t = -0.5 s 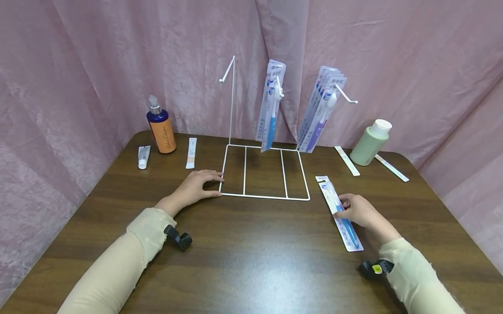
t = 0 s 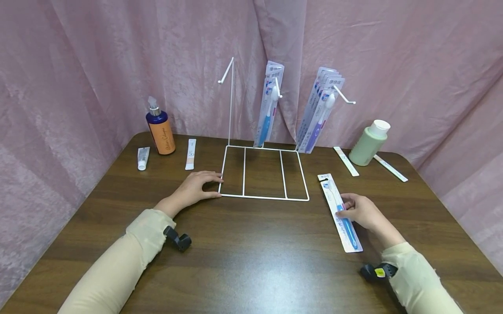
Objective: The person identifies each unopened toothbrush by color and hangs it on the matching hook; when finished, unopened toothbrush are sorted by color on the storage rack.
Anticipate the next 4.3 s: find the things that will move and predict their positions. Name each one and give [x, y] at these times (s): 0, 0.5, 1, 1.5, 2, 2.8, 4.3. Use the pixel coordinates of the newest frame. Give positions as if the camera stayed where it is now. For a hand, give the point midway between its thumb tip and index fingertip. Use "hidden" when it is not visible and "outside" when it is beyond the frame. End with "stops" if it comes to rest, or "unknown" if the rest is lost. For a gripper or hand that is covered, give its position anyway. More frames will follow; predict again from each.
packaged blue toothbrush: [340, 213] [350, 187] [364, 150] [334, 138] [298, 136] [279, 133] hidden
right hand: [336, 205] [349, 181] [364, 152] [334, 141] [300, 137] [280, 132] unknown

